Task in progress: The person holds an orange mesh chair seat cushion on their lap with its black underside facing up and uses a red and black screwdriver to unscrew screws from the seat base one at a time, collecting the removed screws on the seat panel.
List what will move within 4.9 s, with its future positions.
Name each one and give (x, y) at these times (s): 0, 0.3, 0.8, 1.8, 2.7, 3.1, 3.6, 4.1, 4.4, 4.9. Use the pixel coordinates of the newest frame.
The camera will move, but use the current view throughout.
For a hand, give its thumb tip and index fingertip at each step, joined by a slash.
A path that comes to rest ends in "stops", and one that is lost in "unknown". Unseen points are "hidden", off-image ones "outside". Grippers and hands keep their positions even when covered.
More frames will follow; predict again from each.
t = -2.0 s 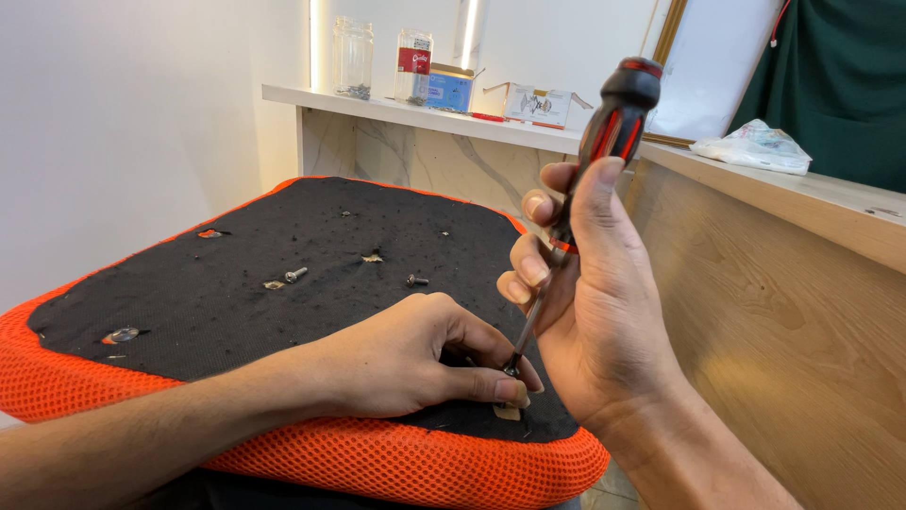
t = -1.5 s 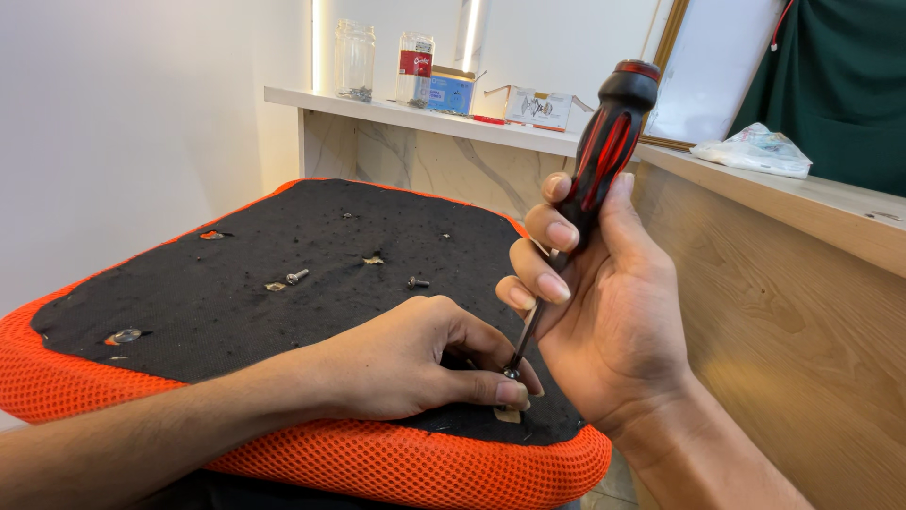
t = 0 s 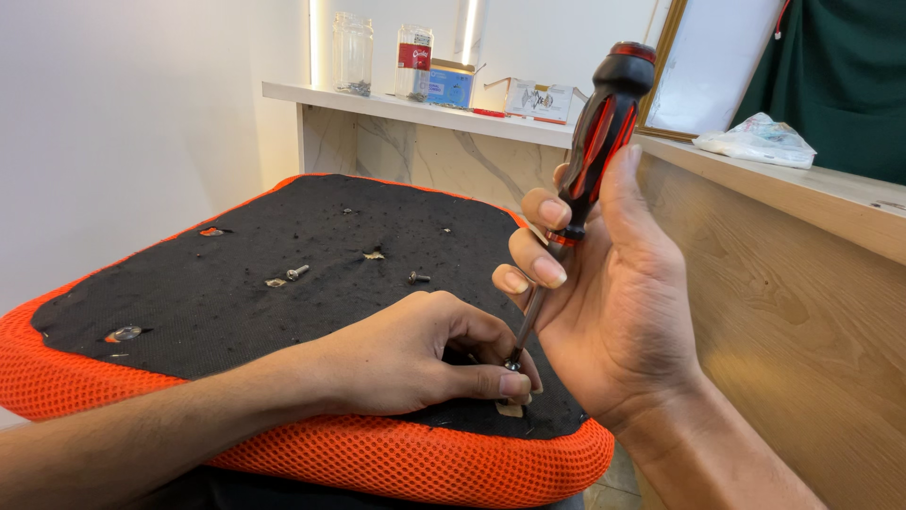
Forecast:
red and black screwdriver: (580, 195) (582, 192) (584, 185) (551, 186) (561, 201) (609, 217) (593, 299) (567, 298) stops
long dark screw: (511, 368) (510, 367) (508, 365) (517, 362) (549, 388) (526, 366) (450, 322) (399, 293) (376, 280) (369, 269)
left hand: (518, 389)/(527, 390) (520, 387)/(525, 389) (519, 386)/(524, 392) (524, 393)/(484, 397) (529, 408)/(482, 411) (533, 386)/(523, 401) (456, 280)/(462, 274) (385, 290)/(385, 263) (359, 258)/(357, 237) (261, 243)/(210, 227)
right hand: (644, 155)/(571, 192) (660, 149)/(572, 194) (637, 132)/(551, 179) (609, 130)/(512, 178) (615, 149)/(539, 177) (679, 182)/(602, 178) (642, 268)/(596, 274) (596, 257)/(557, 273) (593, 256)/(554, 275) (588, 253)/(555, 273)

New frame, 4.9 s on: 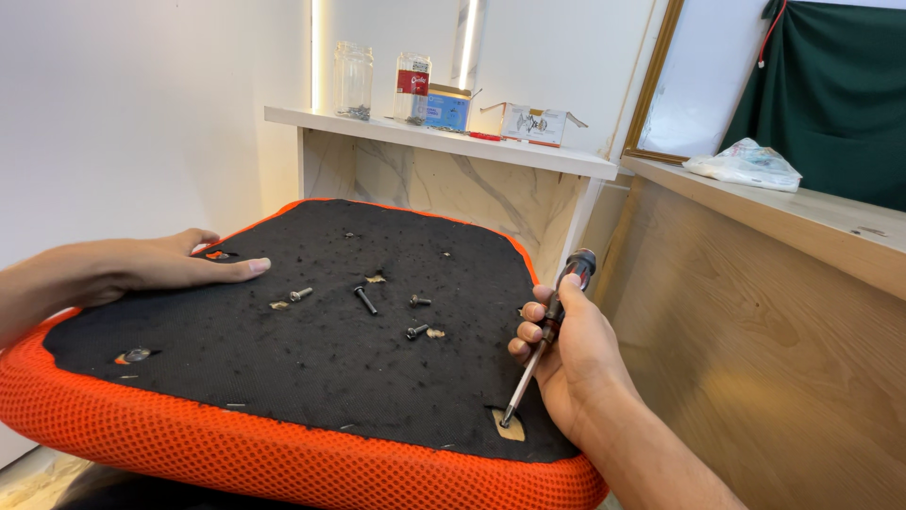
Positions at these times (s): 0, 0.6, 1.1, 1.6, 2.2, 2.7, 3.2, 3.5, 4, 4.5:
red and black screwdriver: (553, 317) (557, 308) (558, 278) (404, 222) (313, 203) (302, 196) (272, 183) (253, 169) (219, 153) (203, 161)
orange mesh seat cushion with black underside: (320, 337) (327, 331) (335, 330) (354, 331) (360, 329) (384, 331) stops
left hand: (260, 263)/(212, 248) (271, 272)/(233, 258) (270, 271)/(240, 252) (267, 274)/(245, 259) (181, 356)/(224, 346) (197, 332)/(227, 327) (204, 329)/(230, 331) (204, 330)/(225, 332) (218, 344)/(218, 343) (214, 346)/(206, 353)
right hand: (576, 275)/(544, 294) (572, 278)/(542, 287) (573, 256)/(545, 264) (418, 190)/(396, 195) (326, 176)/(301, 174) (332, 156)/(294, 187) (301, 136)/(265, 175) (274, 130)/(238, 171) (203, 93)/(187, 152) (215, 55)/(197, 139)

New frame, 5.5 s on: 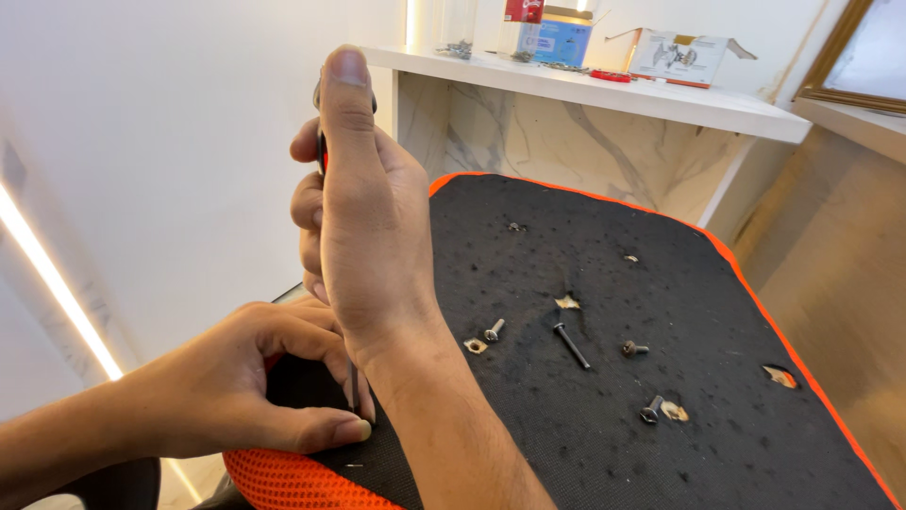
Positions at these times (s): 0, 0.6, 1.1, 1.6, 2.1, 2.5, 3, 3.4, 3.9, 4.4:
red and black screwdriver: (337, 205) (348, 215) (330, 248) (346, 245) (333, 246) (359, 253) (384, 272) (385, 273) (373, 266) (388, 259)
round-headed metal screw: hidden hidden hidden (322, 475) (320, 478) (316, 483) (310, 487) stops
left hand: (350, 439)/(342, 422) (333, 447)/(318, 440) (328, 454)/(338, 446) (318, 444)/(337, 432) (294, 435)/(326, 410) (295, 436)/(326, 413) (291, 442)/(325, 419) (291, 436)/(321, 413) (289, 438)/(329, 405) (301, 396)/(358, 353)
right hand: (352, 44)/(301, 159) (359, 63)/(313, 153) (408, 105)/(293, 188) (429, 124)/(333, 179) (412, 136)/(306, 168) (452, 139)/(329, 168) (510, 153)/(360, 178) (522, 156)/(367, 180) (491, 161)/(349, 194) (520, 150)/(366, 156)

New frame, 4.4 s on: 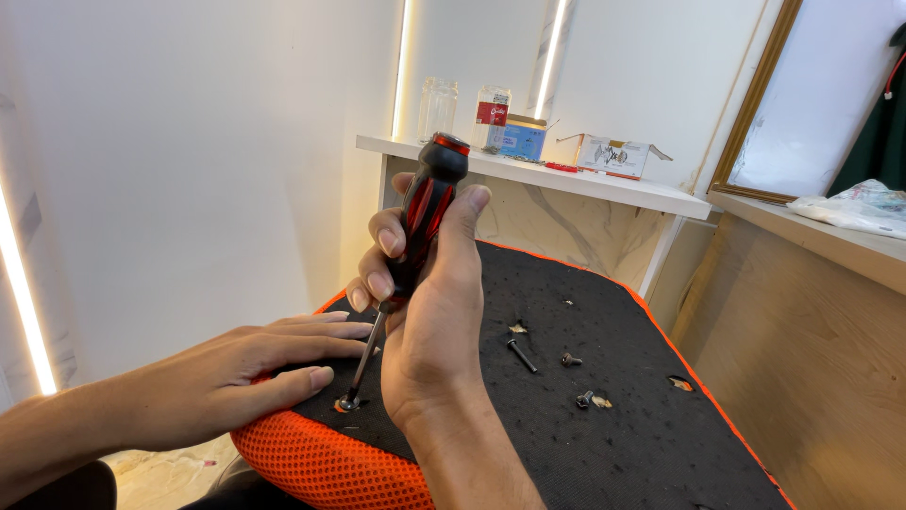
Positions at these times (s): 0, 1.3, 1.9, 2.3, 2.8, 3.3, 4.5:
red and black screwdriver: (406, 255) (410, 258) (415, 259) (415, 259) (424, 265) stops
right hand: (492, 187)/(393, 190) (500, 190)/(399, 202) (510, 181)/(405, 193) (506, 187)/(403, 196) (508, 197)/(428, 208) (506, 186)/(406, 200) (519, 194)/(425, 211)

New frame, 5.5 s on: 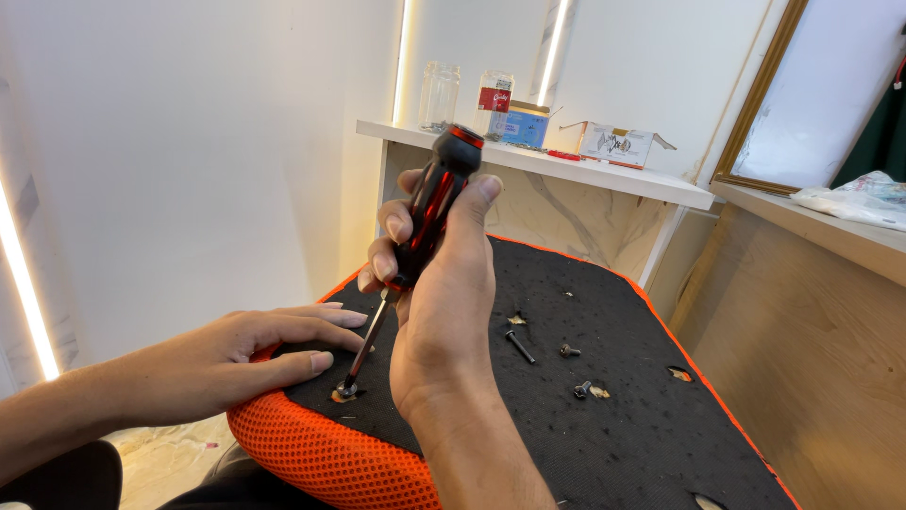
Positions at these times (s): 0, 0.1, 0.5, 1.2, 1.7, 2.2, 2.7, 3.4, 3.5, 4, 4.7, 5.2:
red and black screwdriver: (416, 244) (421, 247) (425, 249) (427, 248) (438, 248) (432, 245) (430, 242) (435, 242) (439, 245) stops
left hand: (317, 362)/(350, 351) (319, 360)/(354, 348) (317, 362)/(353, 354) (319, 361)/(352, 354) (320, 358)/(355, 350) (320, 357)/(356, 347) (324, 375)/(357, 371) (334, 388)/(361, 372) (327, 387)/(353, 365) (311, 383)/(346, 353) stops
right hand: (504, 169)/(404, 186) (495, 171)/(418, 187) (497, 172)/(428, 205) (509, 169)/(439, 208) (532, 176)/(436, 183) (528, 171)/(445, 190) (528, 174)/(430, 184) (530, 174)/(434, 183) (535, 175)/(437, 185) (529, 181)/(458, 196) (526, 183)/(446, 193) (537, 173)/(440, 180)

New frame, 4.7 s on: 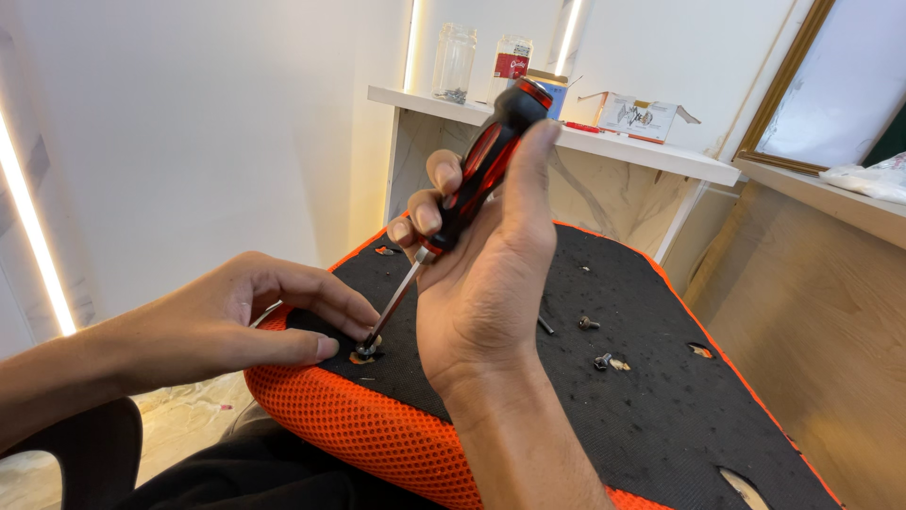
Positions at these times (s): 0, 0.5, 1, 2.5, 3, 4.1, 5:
left hand: (327, 354)/(364, 319) (324, 354)/(362, 322) (328, 347)/(367, 311) (331, 344)/(363, 321) (329, 341)/(366, 322) (353, 325)/(374, 314) (346, 328)/(367, 318)
right hand: (561, 140)/(471, 153) (577, 127)/(466, 135) (553, 141)/(468, 147) (565, 124)/(443, 142) (570, 138)/(461, 153) (571, 144)/(482, 147) (605, 143)/(491, 144)

